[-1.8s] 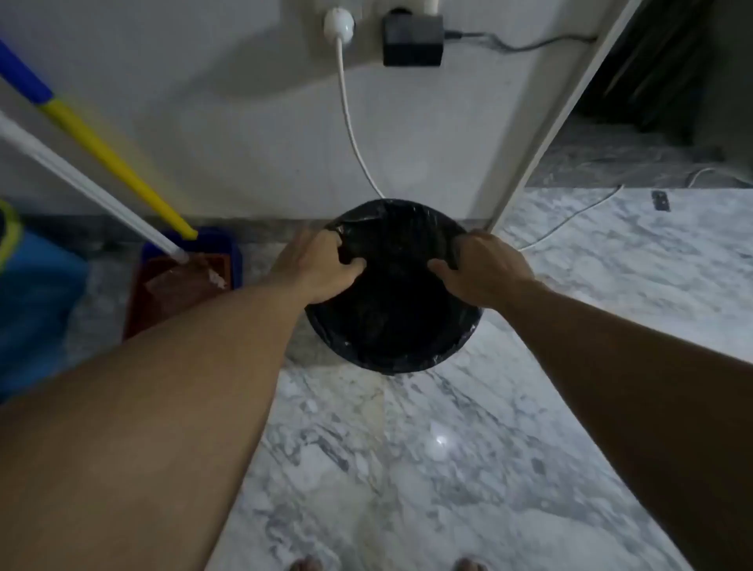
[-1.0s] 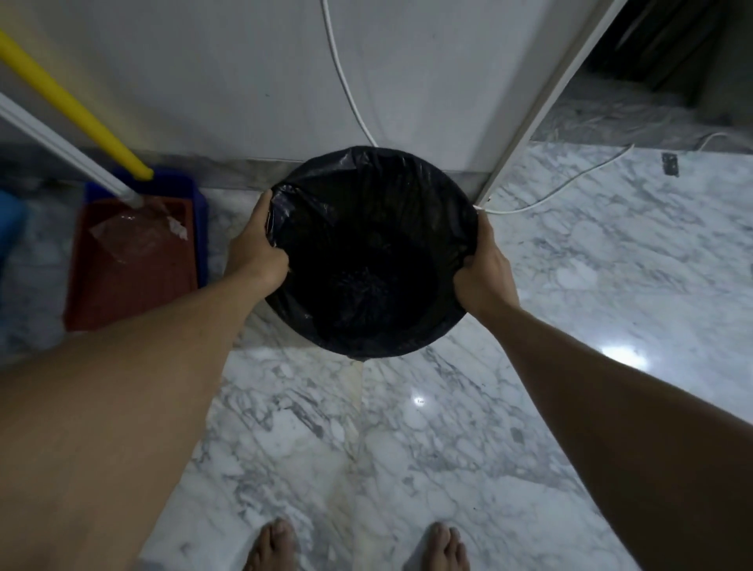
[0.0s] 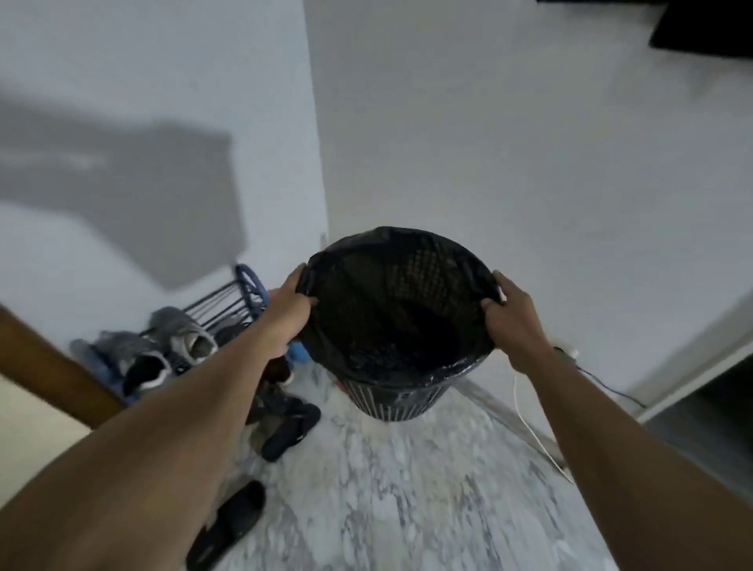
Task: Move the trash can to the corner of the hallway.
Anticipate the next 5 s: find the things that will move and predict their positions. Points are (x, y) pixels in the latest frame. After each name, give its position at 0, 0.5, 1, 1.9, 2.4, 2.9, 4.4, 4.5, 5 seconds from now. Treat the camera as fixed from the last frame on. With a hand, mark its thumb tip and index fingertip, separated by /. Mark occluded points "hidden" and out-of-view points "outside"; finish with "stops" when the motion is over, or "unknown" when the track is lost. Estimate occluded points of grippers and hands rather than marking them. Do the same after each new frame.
black trash can with liner: (397, 320) (149, 289) hidden hidden hidden hidden hidden hidden hidden
left hand: (310, 302)/(312, 264) outside unknown
right hand: (486, 302)/(491, 272) (247, 206)/(242, 170) unknown

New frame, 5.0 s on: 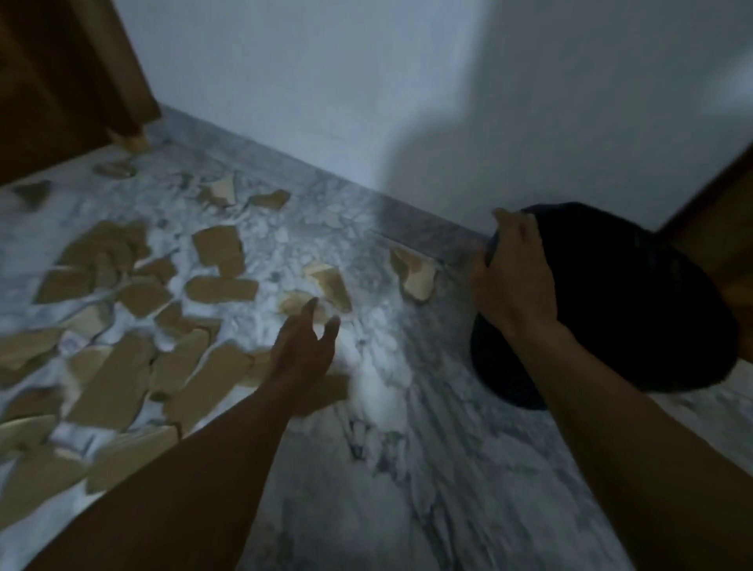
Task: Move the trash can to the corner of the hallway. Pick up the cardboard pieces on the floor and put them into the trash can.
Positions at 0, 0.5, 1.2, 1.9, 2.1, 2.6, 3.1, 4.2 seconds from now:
bunch of torn cardboard pieces: (218, 359) (218, 359) (161, 387) (147, 399) (142, 393) (118, 414) (105, 439) (661, 285)
left hand: (335, 315)/(313, 298) (212, 390)/(146, 379) (165, 372)/(107, 380) (161, 365)/(137, 381) (175, 360)/(112, 385) (165, 393)/(102, 417) (143, 401)/(139, 405) (590, 267)/(552, 215)
right hand: (482, 242)/(499, 213) (364, 277)/(390, 258) (241, 341)/(256, 309) (208, 356)/(216, 342) (217, 334)/(238, 315) (181, 369)/(192, 323) (167, 386)/(192, 344) (648, 260)/(701, 221)

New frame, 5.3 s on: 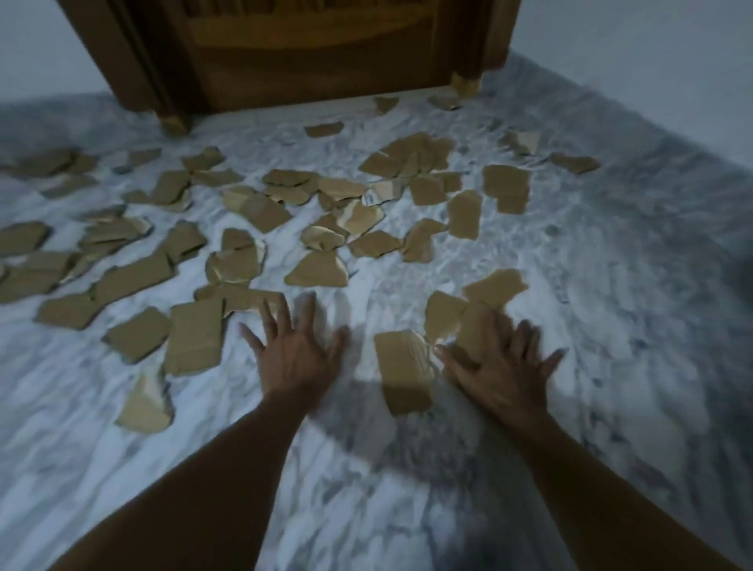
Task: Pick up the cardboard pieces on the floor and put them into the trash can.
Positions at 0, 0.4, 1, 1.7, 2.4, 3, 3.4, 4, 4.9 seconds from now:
black trash can with liner: outside outside outside outside outside outside outside outside (641, 207)
bunch of torn cardboard pieces: (324, 273) (319, 269) (309, 253) (307, 279) (360, 252) outside hidden hidden hidden
left hand: (344, 325)/(310, 291) (289, 272)/(251, 266) (285, 254)/(229, 243) (276, 262)/(243, 272) (345, 186)/(332, 179) unknown
right hand: (444, 346)/(492, 308) (348, 270)/(386, 246) (324, 188)/(358, 180) (344, 259)/(379, 250) (368, 180)/(375, 193) unknown

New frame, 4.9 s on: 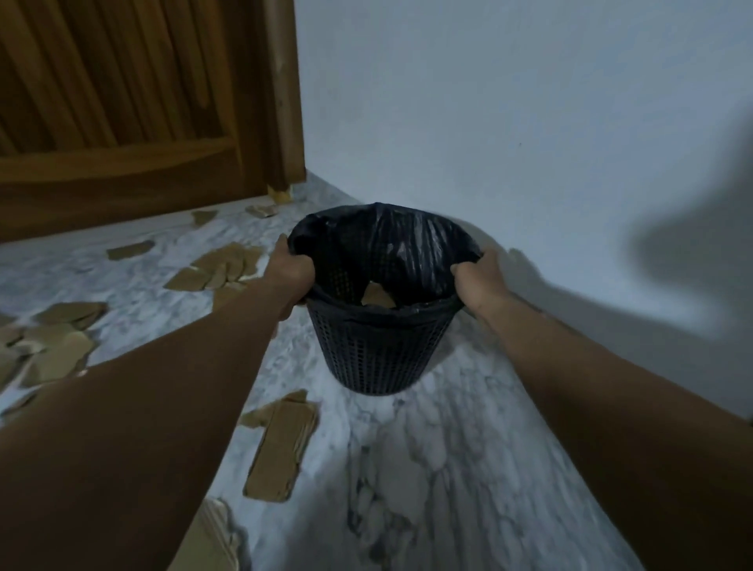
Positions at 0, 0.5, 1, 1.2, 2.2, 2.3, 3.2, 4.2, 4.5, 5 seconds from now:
black trash can with liner: (381, 294) (316, 351) stops
handful of cardboard pieces: (280, 445) (280, 445) (280, 445) (282, 448) (81, 452) (71, 446) (46, 476) (163, 461) (183, 426) (259, 156)
small handful of cardboard scraps: (209, 539) (209, 539) (188, 556) outside outside outside outside (13, 513) (73, 480) (185, 178)
left hand: (300, 271)/(284, 237) (277, 296)/(257, 286) (213, 562)/(184, 501) outside/(20, 559) outside outside outside (59, 476)/outside (60, 486)/(23, 499) (196, 191)/(168, 166)
right hand: (458, 272)/(479, 254) (446, 304)/(483, 290) (336, 544)/(384, 507) (257, 476)/(301, 426) (19, 483)/(64, 419) (5, 465)/(53, 406) outside/(28, 424) (124, 424)/(157, 411) (149, 388)/(178, 377) (248, 98)/(285, 107)

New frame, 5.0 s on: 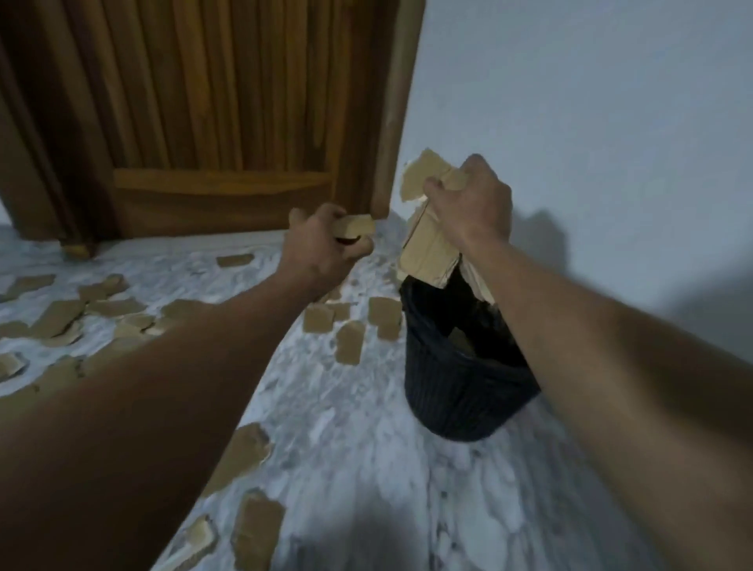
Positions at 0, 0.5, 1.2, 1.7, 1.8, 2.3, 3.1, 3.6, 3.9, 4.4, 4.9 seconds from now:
handful of cardboard pieces: (433, 224) (478, 333) hidden hidden hidden hidden hidden hidden hidden hidden hidden
bunch of torn cardboard pieces: hidden hidden (210, 471) (107, 429) (78, 412) (93, 370) (79, 376) (81, 396) (85, 406) (255, 263) (494, 270)
left hand: (366, 241)/(342, 215) (423, 241)/(411, 237) (216, 522)/(185, 472) (94, 444)/(21, 405) (55, 428)/outside (84, 388)/(36, 370) (68, 376)/(2, 370) (61, 390)/(31, 410) (59, 402)/(43, 393) (239, 253)/(215, 222) (483, 250)/(479, 226)
right hand: (430, 177)/(453, 184) (519, 222)/(520, 228) (234, 485)/(255, 446) (139, 428)/(167, 409) (122, 418)/(146, 402) (130, 347)/(155, 328) (90, 354)/(133, 322) (79, 385)/(127, 361) (75, 392)/(104, 387) (239, 237)/(264, 211) (516, 218)/(512, 229)

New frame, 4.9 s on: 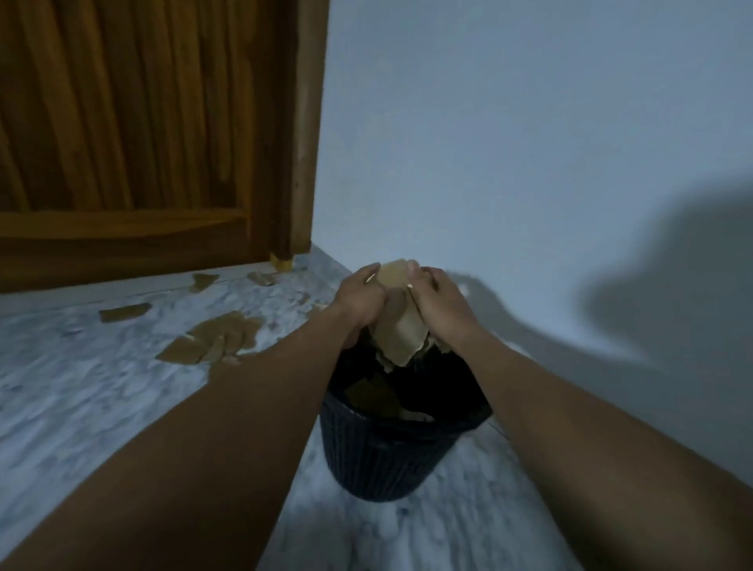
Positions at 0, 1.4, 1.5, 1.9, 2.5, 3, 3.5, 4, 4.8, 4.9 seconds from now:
small stack of cardboard scraps: hidden outside outside outside outside (251, 308) (376, 396) hidden hidden hidden
few thin cardboard scraps: hidden outside outside outside (75, 432) (344, 303) (415, 388) hidden hidden hidden
left hand: (384, 295)/(381, 268) outside outside outside outside (274, 319)/(237, 273) (333, 253)/(309, 258) (118, 373)/(96, 366) (213, 358)/(184, 331) (226, 359)/(216, 330)
right hand: (410, 262)/(413, 271) outside outside outside (72, 422)/(69, 422) (351, 287)/(349, 299) (411, 277)/(402, 271) (203, 330)/(214, 316) (240, 375)/(288, 360) (252, 367)/(294, 356)

